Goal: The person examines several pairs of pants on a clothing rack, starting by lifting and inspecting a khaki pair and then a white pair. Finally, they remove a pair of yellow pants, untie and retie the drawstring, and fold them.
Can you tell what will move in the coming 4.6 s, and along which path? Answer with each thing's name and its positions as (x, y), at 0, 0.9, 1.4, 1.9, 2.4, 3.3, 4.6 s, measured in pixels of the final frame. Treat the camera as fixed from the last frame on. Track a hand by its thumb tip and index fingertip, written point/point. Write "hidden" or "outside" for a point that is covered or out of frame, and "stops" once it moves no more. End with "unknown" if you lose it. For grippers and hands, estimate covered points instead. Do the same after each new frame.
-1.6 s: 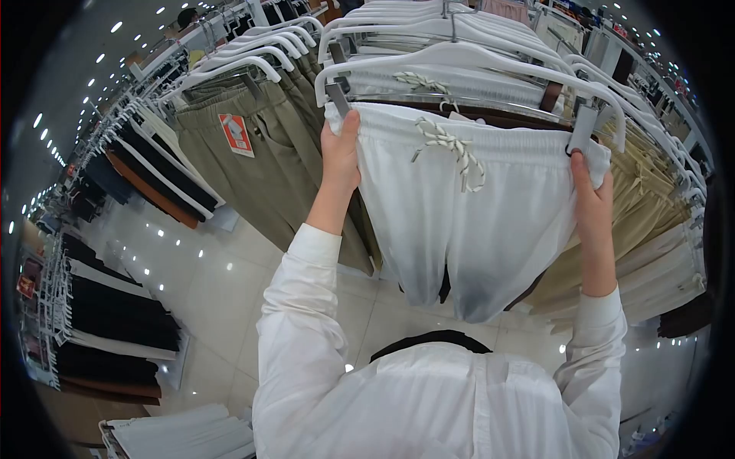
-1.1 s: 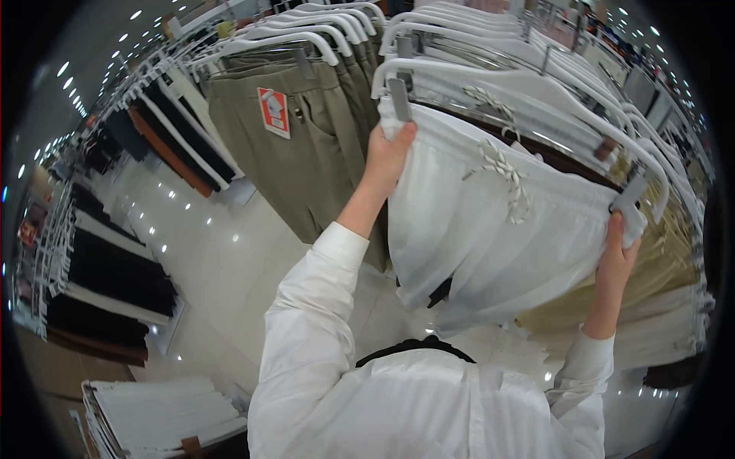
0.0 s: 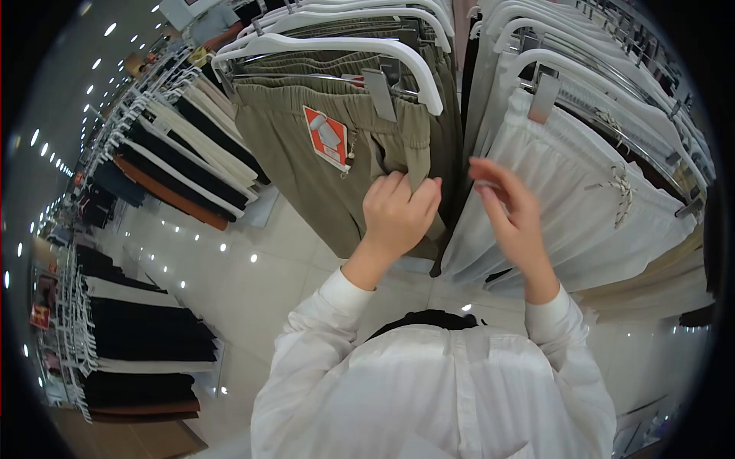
olive pants with beaded charm: (339, 172) (304, 172) (301, 172) (312, 169) (317, 166) (313, 173) (435, 243)
olive pants on hanger: (350, 71) (378, 169) (371, 177) (369, 166) (379, 155) (392, 158) hidden
olive pants on hanger: hidden (434, 103) (411, 120) (391, 155) (395, 157) (406, 139) hidden
olive pants with orange tag: hidden hidden hidden (439, 89) (424, 151) (440, 233) (582, 295)
left hand: (436, 181)/(425, 197) (377, 199)/(363, 174) (363, 207)/(350, 182) (373, 192)/(357, 169) (380, 195)/(373, 169) (386, 192)/(377, 165) (434, 328)/(430, 324)
right hand: (483, 193)/(478, 161) (419, 163)/(410, 133) (417, 136)/(423, 132) (424, 111)/(410, 104) (342, 12)/outside (447, 181)/(441, 142) (689, 313)/(699, 297)

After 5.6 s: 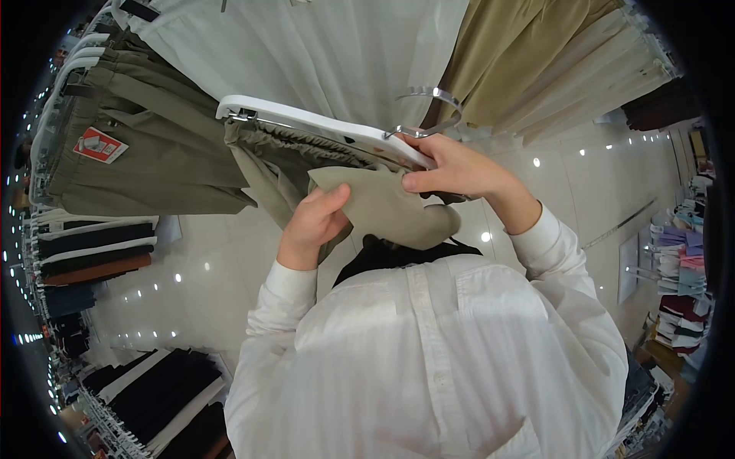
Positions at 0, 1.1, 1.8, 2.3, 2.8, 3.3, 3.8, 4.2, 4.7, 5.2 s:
olive pants with orange tag: (322, 178) (349, 168) (385, 158) (394, 148) (394, 148) (423, 192) (436, 185) (385, 153) (362, 130) (447, 138)
left hand: (337, 191)/(373, 172) (391, 220)/(384, 174) (259, 219)/(264, 202) (232, 220)/(239, 201) (259, 189)/(228, 175) (405, 143)/(357, 146) (212, 131)/(206, 155) (66, 231)/(73, 224) (150, 238)/(170, 245) (372, 184)/(364, 170)
right hand: (397, 185)/(387, 161) (407, 165)/(400, 156) (479, 145)/(469, 139) (483, 149)/(475, 141) (501, 138)/(498, 133) (479, 158)/(483, 136) (509, 177)/(500, 164) (511, 186)/(507, 176) (498, 193)/(495, 202) (471, 157)/(434, 154)

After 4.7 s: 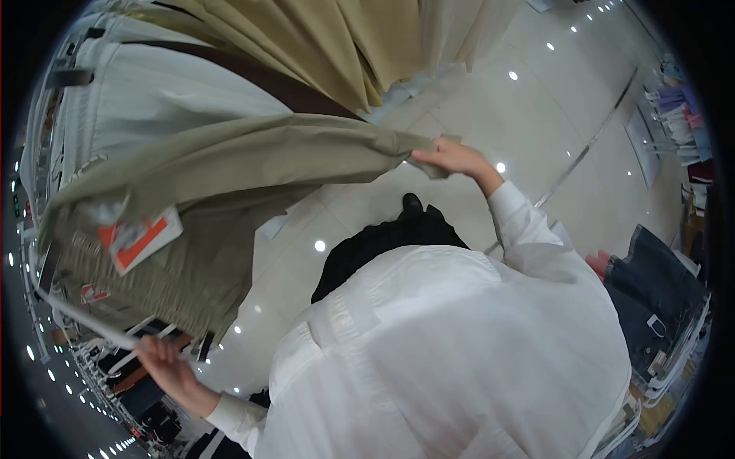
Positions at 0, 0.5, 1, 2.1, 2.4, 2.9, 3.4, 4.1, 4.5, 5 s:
olive pants with orange tag: (212, 207) (246, 187) (223, 222) (228, 250) (226, 250) (223, 270) (199, 280) (240, 229) (273, 268) (299, 279)
left hand: (137, 347)/(151, 345) (220, 259)/(219, 246) (213, 259)/(211, 244) (197, 277)/(194, 267) (198, 279)/(193, 266) (188, 279)/(185, 281) (163, 274)/(159, 274) (288, 255)/(279, 217) (266, 206)/(267, 170) (253, 209)/(290, 205)
right hand: (415, 156)/(422, 164) (239, 213)/(226, 223) (208, 237)/(190, 205) (217, 211)/(208, 208) (216, 214)/(220, 217) (234, 206)/(187, 200) (232, 258)/(189, 247) (219, 207)/(233, 157) (281, 268)/(267, 205) (268, 310)/(286, 286)

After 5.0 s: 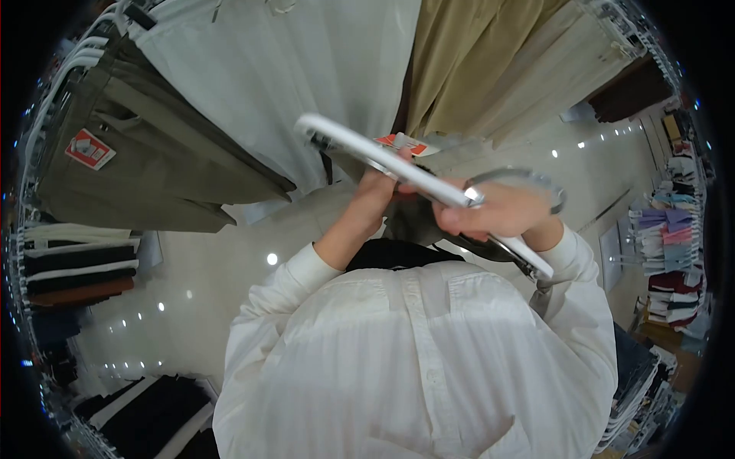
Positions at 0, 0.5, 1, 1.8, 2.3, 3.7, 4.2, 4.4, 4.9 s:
olive pants with orange tag: (425, 218) (359, 216) (329, 229) (325, 230) (327, 232) (337, 203) (345, 203) (348, 198) (330, 160)
left hand: (399, 146)/(410, 165) (328, 191)/(339, 174) (282, 201)/(316, 184) (291, 220)/(314, 194) (277, 215)/(310, 195) (305, 183)/(312, 171) (306, 187)/(310, 173) (306, 181)/(311, 168) (298, 153)/(290, 143)
right hand: (442, 215)/(422, 216) (403, 176)/(368, 184) (363, 179)/(338, 199) (358, 168)/(331, 197) (381, 167)/(338, 222) (355, 156)/(331, 168) (353, 160)/(342, 168) (362, 161)/(348, 159) (403, 196)/(374, 186)

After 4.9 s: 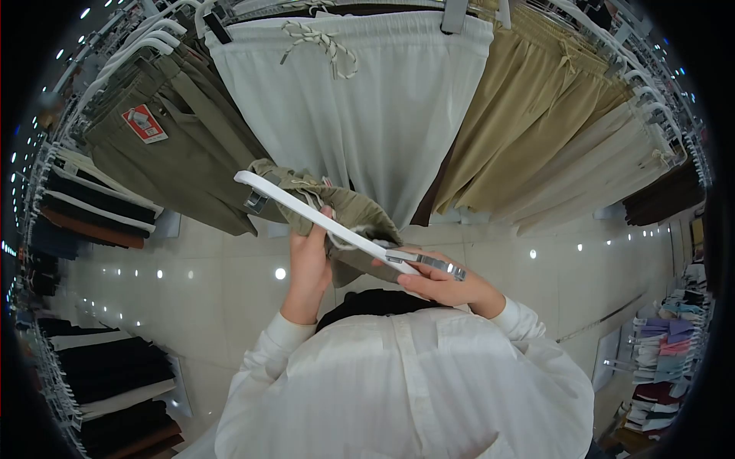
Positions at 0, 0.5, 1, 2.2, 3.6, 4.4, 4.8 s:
olive pants with beaded charm: (172, 155) (172, 155) (172, 155) (172, 155) (158, 164) (165, 166) (170, 168)
olive pants with orange tag: (350, 229) (353, 256) (296, 257) (254, 283) (236, 134) (164, 114) (188, 111)
left hand: (325, 212)/(322, 199) (335, 232)/(314, 199) (255, 215)/(254, 193) (186, 258)/(179, 250) (122, 65)/(118, 72) (110, 67)/(115, 81) (117, 67)/(118, 84)
right hand: (401, 281)/(380, 264) (386, 248)/(365, 241) (294, 311)/(267, 289) (333, 182)/(328, 163) (309, 73)/(269, 56) (141, 35)/(135, 32) (134, 34)/(132, 27)

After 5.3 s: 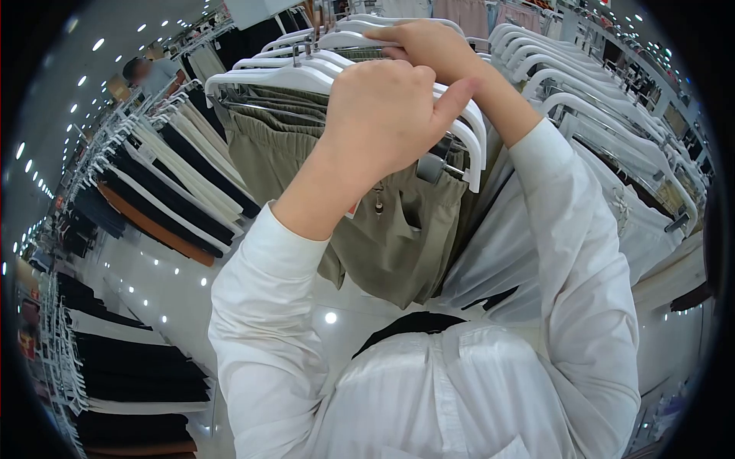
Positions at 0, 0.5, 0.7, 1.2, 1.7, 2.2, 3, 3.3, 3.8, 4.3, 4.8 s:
olive pants with beaded charm: (379, 235) (397, 221) (420, 217) (438, 206) (466, 185) (426, 182) (384, 203) (384, 214) (391, 231) (388, 243) (390, 242)
olive pants on hanger: hidden (461, 234) (473, 230) (474, 215) (491, 195) (479, 196) (382, 118) (373, 121) (379, 126) hidden hidden
olive pants on hanger: hidden (474, 219) (487, 220) (484, 207) (501, 199) (489, 188) (384, 103) (375, 107) hidden hidden hidden
olive pants with orange tag: (477, 207) (468, 160) (482, 210) (489, 200) (509, 206) hidden hidden hidden hidden hidden hidden
olive pants on hanger: (496, 144) (496, 144) (496, 144) (438, 128) (453, 133) (486, 91) hidden hidden hidden hidden hidden
left hand: (463, 86)/(419, 99) (458, 123)/(434, 56) (458, 121)/(444, 73) (447, 121)/(424, 79) (456, 119)/(443, 73) (456, 83)/(446, 46) (238, 124)/(237, 112) (241, 137)/(246, 124) (247, 193)/(248, 183) (279, 242)/(271, 236) (311, 274)/(297, 268)
right hand: (389, 49)/(373, 37) (445, 97)/(439, 59) (448, 127)/(437, 81) (432, 144)/(429, 127) (424, 176)/(413, 156) (471, 153)/(465, 126) (502, 112)/(514, 73) (503, 124)/(521, 92) (497, 174)/(481, 164) (481, 201)/(466, 198) (479, 245)/(472, 234)

